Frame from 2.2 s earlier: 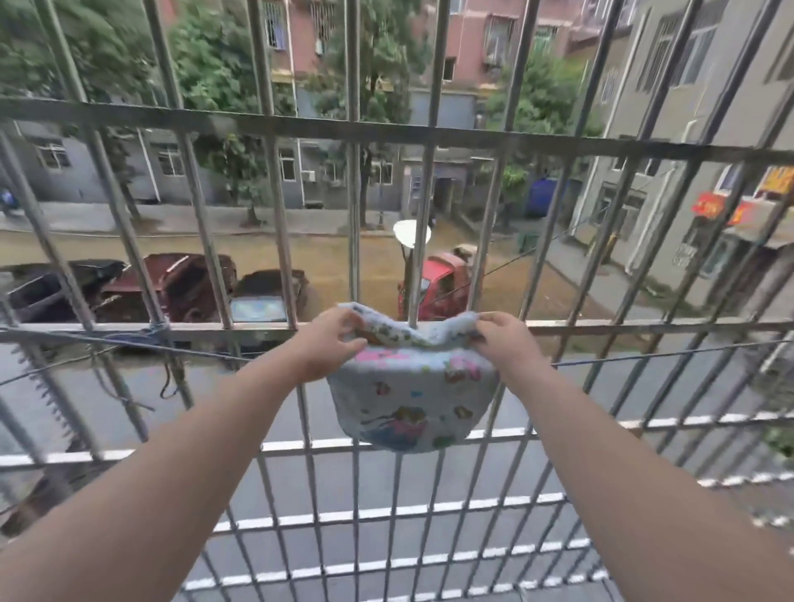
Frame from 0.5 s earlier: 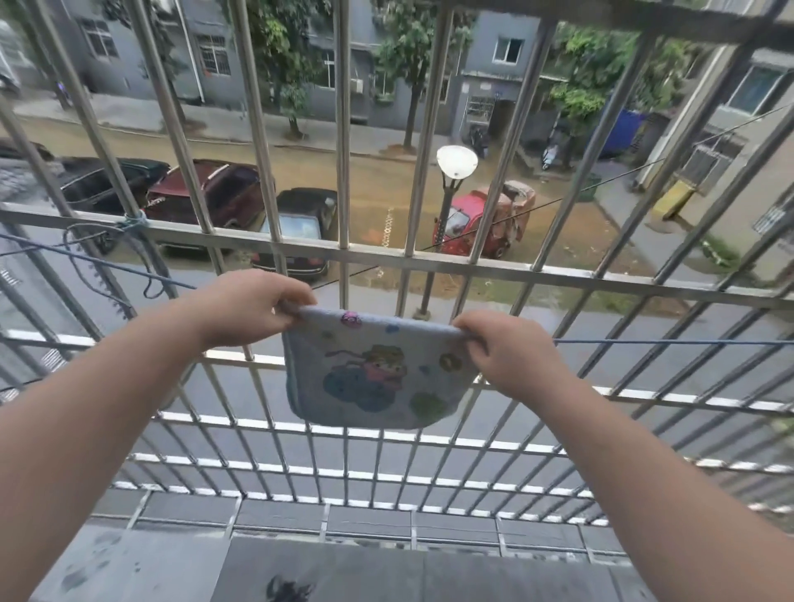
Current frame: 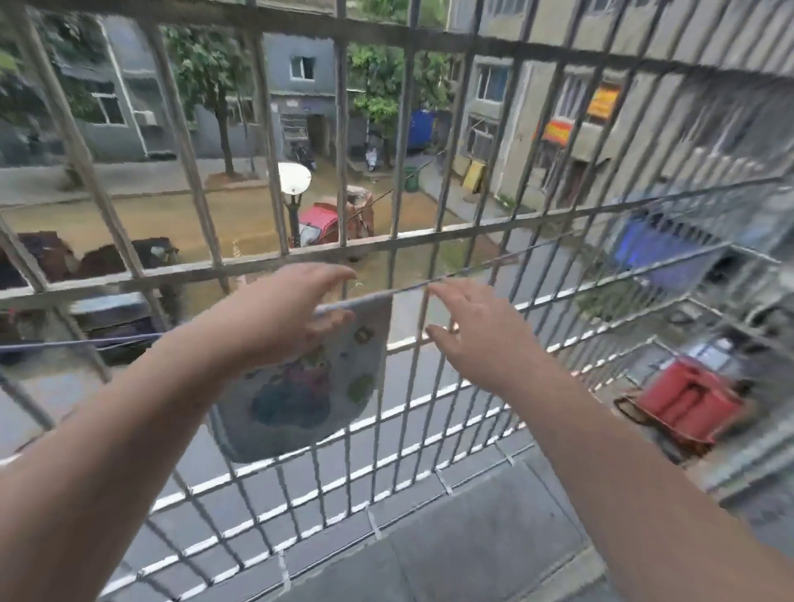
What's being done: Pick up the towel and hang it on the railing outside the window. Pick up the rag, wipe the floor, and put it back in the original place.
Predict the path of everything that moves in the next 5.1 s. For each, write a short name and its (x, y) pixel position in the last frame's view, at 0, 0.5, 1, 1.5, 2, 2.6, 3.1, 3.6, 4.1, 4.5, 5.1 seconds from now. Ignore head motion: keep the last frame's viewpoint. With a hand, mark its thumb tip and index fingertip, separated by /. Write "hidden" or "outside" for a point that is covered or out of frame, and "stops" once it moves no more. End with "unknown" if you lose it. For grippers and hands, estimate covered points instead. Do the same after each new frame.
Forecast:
left hand: (352, 317)/(359, 271) outside unknown
right hand: (429, 326)/(432, 284) outside unknown

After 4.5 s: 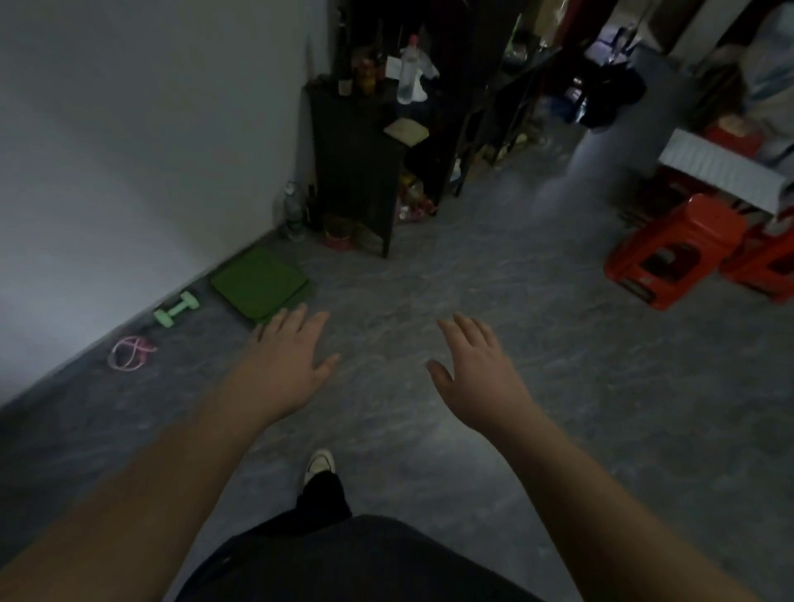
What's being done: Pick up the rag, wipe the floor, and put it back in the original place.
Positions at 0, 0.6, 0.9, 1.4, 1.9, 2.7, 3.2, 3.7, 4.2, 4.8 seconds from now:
olive-green rag: (406, 132) (406, 132) (406, 132) (406, 132) (408, 130) (467, 114) (582, 173) (685, 337) outside outside
left hand: (339, 349)/(324, 303) (390, 138)/(383, 116) (404, 93)/(395, 77) (396, 89)/(393, 84) (397, 127)/(392, 128) (455, 111)/(464, 109) (581, 153)/(594, 160) (705, 325)/(719, 333) outside outside
right hand: (429, 357)/(445, 314) (430, 142)/(441, 121) (439, 92)/(444, 75) (417, 98)/(423, 90) (411, 130)/(421, 138) (467, 124)/(472, 115) (568, 182)/(576, 195) (677, 334)/(721, 355) outside outside

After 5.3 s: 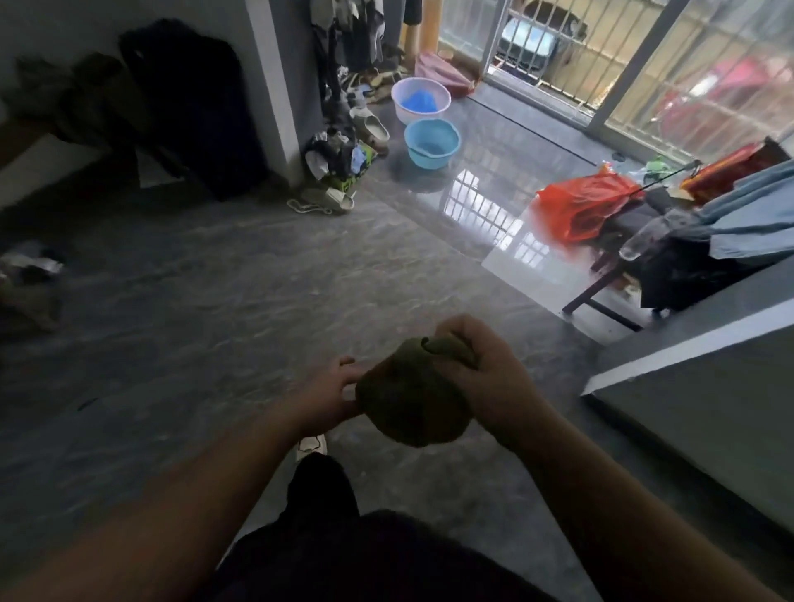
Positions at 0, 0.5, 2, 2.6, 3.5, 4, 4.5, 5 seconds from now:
olive-green rag: (414, 392) (433, 267) (409, 304) (410, 342) (408, 345) (407, 345) (418, 330) (439, 302)
left hand: (378, 407)/(389, 385) (374, 272)/(381, 276) (393, 285)/(391, 285) (396, 324)/(393, 319) (401, 344)/(409, 332) (401, 347)/(410, 336) (413, 330)/(421, 319) (437, 301)/(445, 290)
right hand: (432, 354)/(433, 349) (477, 250)/(479, 247) (435, 317)/(448, 311) (435, 358)/(445, 354) (412, 356)/(421, 345) (409, 348)/(421, 343) (418, 334)/(431, 328) (440, 304)/(453, 298)

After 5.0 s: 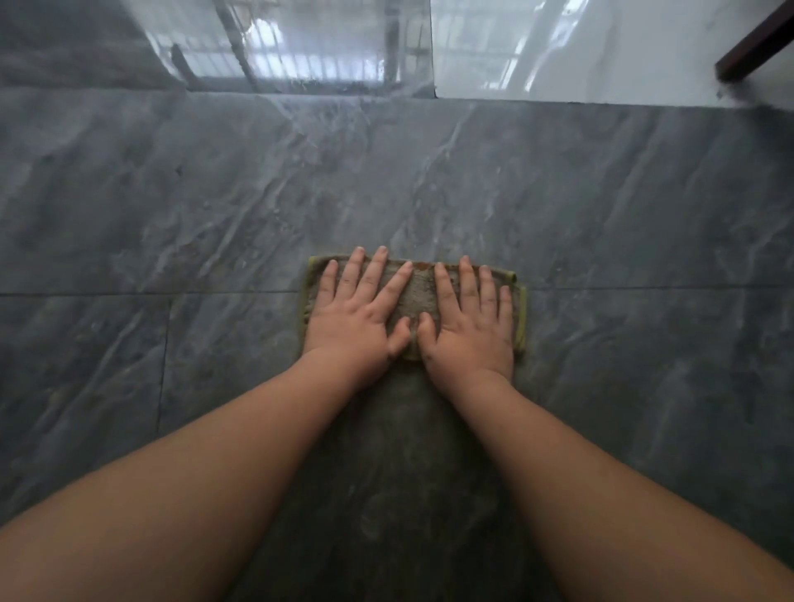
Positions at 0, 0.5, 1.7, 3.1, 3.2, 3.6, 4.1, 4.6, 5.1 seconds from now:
olive-green rag: (416, 309) (414, 191) (379, 346) (281, 497) (273, 454) (252, 266) (243, 132) (244, 137) (235, 302)
left hand: (408, 317)/(405, 257) (410, 193)/(407, 139) (372, 357)/(370, 297) (266, 520)/(257, 450) (259, 474)/(250, 407) (240, 276)/(233, 217) (233, 138)/(226, 84) (234, 142)/(224, 91) (222, 315)/(214, 260)
right hand: (426, 317)/(444, 264) (423, 194)/(441, 146) (389, 351)/(411, 299) (304, 518)/(309, 445) (295, 475)/(300, 406) (268, 277)/(274, 220) (255, 142)/(261, 89) (253, 144)/(260, 94) (246, 312)/(253, 253)

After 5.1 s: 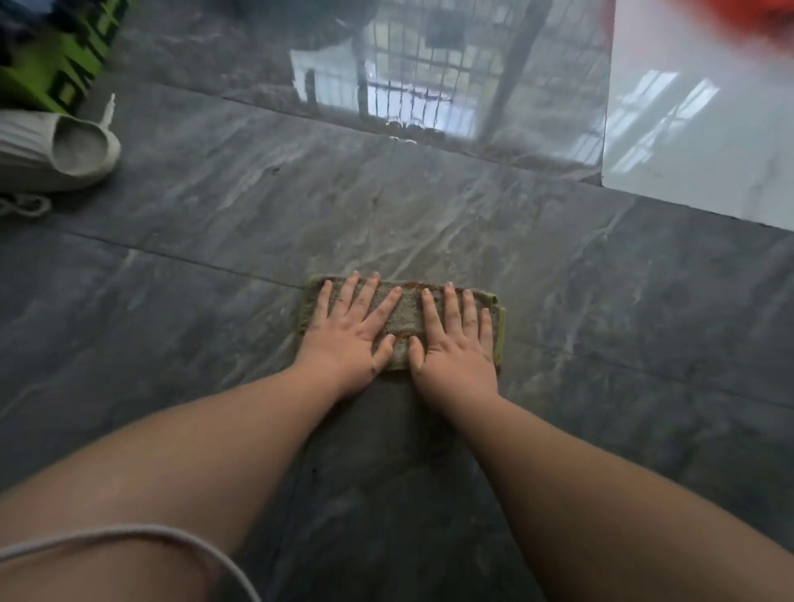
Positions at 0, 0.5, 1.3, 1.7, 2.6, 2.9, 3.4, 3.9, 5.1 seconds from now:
olive-green rag: (404, 325) (375, 502) (373, 591) (361, 558) (333, 344) (340, 270) (348, 205) (348, 209) (368, 160)
left hand: (393, 334)/(394, 285) (362, 519)/(357, 451) (370, 599)/(341, 535) (361, 564)/(332, 505) (340, 359)/(338, 305) (348, 283)/(350, 232) (354, 212)/(361, 169) (355, 210)/(362, 169) (353, 146)/(358, 114)
right hand: (412, 336)/(429, 287) (387, 520)/(399, 454) outside/(402, 533) (370, 571)/(382, 498) (343, 369)/(362, 320) (348, 294)/(368, 251) (357, 224)/(377, 185) (353, 223)/(378, 185) (404, 172)/(422, 140)

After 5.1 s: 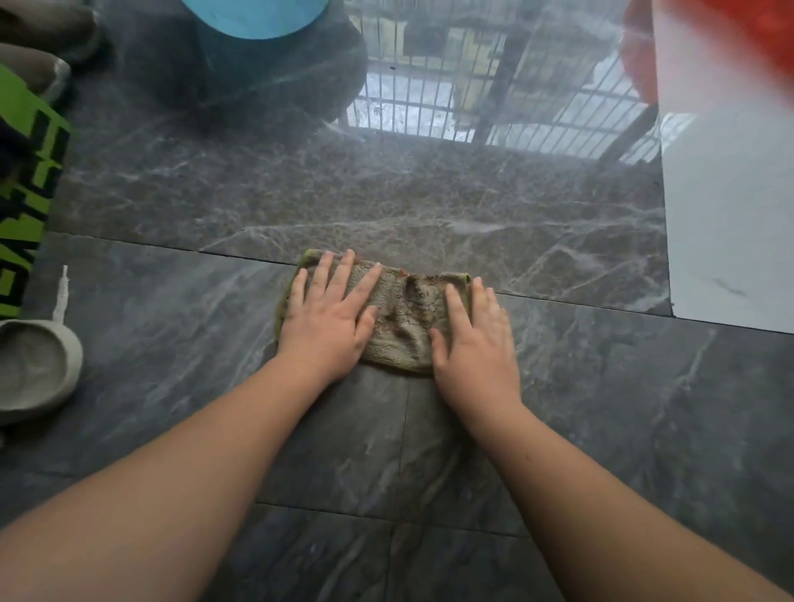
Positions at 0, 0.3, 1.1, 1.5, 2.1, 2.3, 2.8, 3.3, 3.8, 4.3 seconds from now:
olive-green rag: (391, 318) (382, 314) (399, 256) (395, 263) (397, 400) (385, 460) (335, 554) (227, 427) (249, 458) (333, 481)
left hand: (372, 304)/(373, 260) (353, 291)/(338, 245) (364, 242)/(373, 195) (388, 260)/(386, 214) (389, 408)/(384, 351) (371, 474)/(366, 412) (309, 579)/(301, 512) (207, 443)/(188, 390) (229, 472)/(211, 415) (321, 498)/(306, 435)
right hand: (437, 329)/(454, 284) (454, 320)/(483, 273) (454, 245)/(457, 202) (408, 271)/(421, 226) (417, 416)/(431, 362) (403, 485)/(418, 421) (354, 587)/(351, 512) (241, 445)/(234, 387) (267, 481)/(263, 417) (365, 513)/(356, 448)

